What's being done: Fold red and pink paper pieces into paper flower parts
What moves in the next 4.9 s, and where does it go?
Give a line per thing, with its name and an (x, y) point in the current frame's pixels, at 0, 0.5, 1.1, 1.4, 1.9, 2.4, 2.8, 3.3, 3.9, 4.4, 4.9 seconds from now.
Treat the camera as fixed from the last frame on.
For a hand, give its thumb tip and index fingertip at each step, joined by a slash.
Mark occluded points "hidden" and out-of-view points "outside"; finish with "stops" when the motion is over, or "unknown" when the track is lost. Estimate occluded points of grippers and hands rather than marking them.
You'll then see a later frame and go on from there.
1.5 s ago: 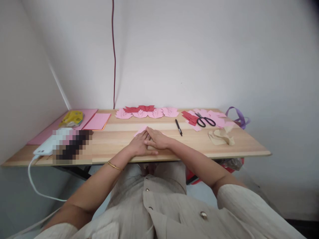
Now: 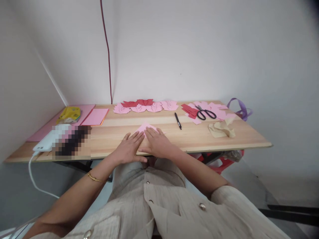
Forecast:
folded pink paper: (146, 128) (149, 133) (147, 146) (151, 134) (150, 136) (147, 117) (146, 130) (147, 131) (148, 148) (146, 149) (149, 131)
left hand: (146, 160)/(146, 136) (144, 160)/(146, 137) (140, 155)/(141, 153) (142, 140)/(140, 144) (144, 136)/(144, 131) (141, 124)/(137, 124) (139, 133)/(137, 124) (143, 133)/(141, 133) (135, 146)/(135, 147) (135, 146)/(134, 144) (142, 130)/(138, 125)
right hand: (141, 150)/(145, 132) (155, 157)/(158, 137) (160, 153)/(157, 154) (160, 127)/(157, 121) (156, 131)/(152, 121) (150, 131)/(150, 127) (156, 130)/(156, 130) (156, 132)/(155, 128) (164, 144)/(162, 146) (163, 147)/(158, 146) (159, 133)/(155, 124)

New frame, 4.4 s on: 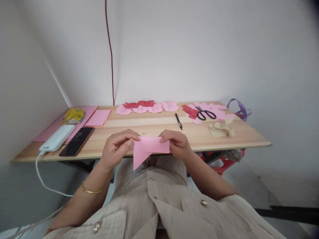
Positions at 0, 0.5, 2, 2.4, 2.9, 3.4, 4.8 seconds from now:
folded pink paper: (149, 147) (151, 131) (152, 133) (150, 132) (148, 136) (144, 136) (153, 130)
left hand: (138, 143)/(137, 142) (144, 129)/(141, 124) (146, 128)/(143, 131) (144, 127)/(141, 131) (145, 128)/(140, 130) (148, 125)/(146, 127) (150, 139)/(151, 140)
right hand: (165, 144)/(160, 144) (160, 132)/(157, 123) (162, 128)/(161, 130) (164, 128)/(157, 127) (159, 133)/(161, 136) (149, 132)/(151, 135) (158, 124)/(156, 123)

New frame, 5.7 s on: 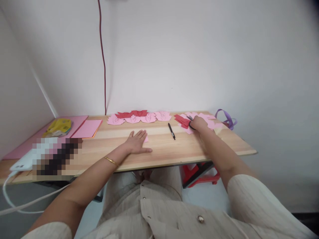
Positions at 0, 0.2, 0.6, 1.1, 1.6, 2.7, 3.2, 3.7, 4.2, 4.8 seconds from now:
folded pink paper: (146, 139) (146, 134) (144, 133) (139, 135) hidden (141, 133) (141, 134) (141, 134) (138, 138) (138, 139)
black-handled scissors: (192, 122) (192, 122) (193, 113) (157, 123) (140, 136) (150, 131) (149, 133) (148, 134) (143, 135) (143, 136)
left hand: (151, 150)/(148, 133) (150, 145)/(147, 130) (147, 141)/(145, 128) (136, 117)/(139, 121) (147, 132)/(144, 135) (140, 138)/(139, 135) (138, 135)/(142, 136) (137, 136)/(142, 136) stops
right hand: (192, 123)/(195, 121) (191, 123)/(194, 123) (193, 115)/(195, 113) (163, 129)/(161, 128) (146, 145)/(147, 144) (154, 134)/(155, 133) (154, 136)/(152, 135) (152, 139)/(152, 137) (149, 140)/(149, 138) (148, 141)/(147, 139)

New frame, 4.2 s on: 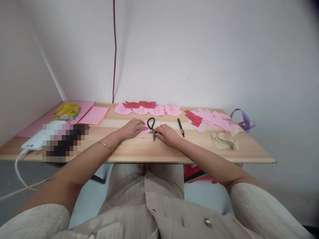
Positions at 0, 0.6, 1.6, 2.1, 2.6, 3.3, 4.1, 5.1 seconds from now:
black-handled scissors: (153, 129) (152, 130) (150, 132) (147, 134) (152, 137) (201, 128) stops
left hand: (143, 129)/(148, 129) (144, 130)/(148, 128) (141, 132)/(144, 130) (141, 132)/(143, 131) (140, 130)/(142, 128) (145, 122)/(144, 123) (145, 130)/(145, 127) (144, 132)/(146, 127)
right hand: (157, 135)/(157, 133) (156, 136)/(155, 133) (152, 138)/(152, 136) (149, 139)/(150, 138) (156, 144)/(155, 142) (179, 122)/(179, 117) (188, 120)/(192, 125) (145, 145)/(143, 131)

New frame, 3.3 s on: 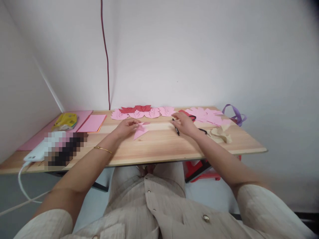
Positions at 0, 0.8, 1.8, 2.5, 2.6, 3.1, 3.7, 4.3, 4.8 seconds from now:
folded pink paper: (141, 130) (142, 131) (142, 136) (139, 155) (142, 145) (139, 120) (141, 118) (140, 116) (135, 115)
left hand: (140, 125)/(140, 126) (141, 133)/(142, 130) (140, 135)/(143, 130) unknown
right hand: (172, 123)/(172, 118) (181, 120)/(185, 124) (142, 147)/(139, 134) (144, 162)/(143, 162) (144, 139)/(147, 143) (144, 119)/(145, 119) (146, 117)/(146, 117) (150, 111)/(147, 110) (144, 123)/(145, 125)

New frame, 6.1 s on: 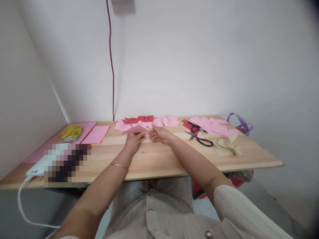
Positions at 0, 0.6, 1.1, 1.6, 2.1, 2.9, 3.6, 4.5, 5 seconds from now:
folded pink paper: (135, 129) (146, 142) (144, 137) (143, 129) (143, 130) (143, 131) (146, 130) (145, 129) (143, 128)
left hand: (146, 132)/(143, 131) (142, 130)/(145, 134) (143, 130)/(140, 131) (145, 133)/(145, 130) (147, 135)/(147, 131) (151, 135)/(148, 135) (137, 126)/(134, 130) (151, 135)/(147, 137) (148, 133)/(145, 133)
right hand: (150, 126)/(149, 133) (150, 130)/(154, 134) (147, 134)/(151, 138) (148, 131)/(151, 132) (148, 130)/(151, 131) (151, 127)/(151, 128) stops

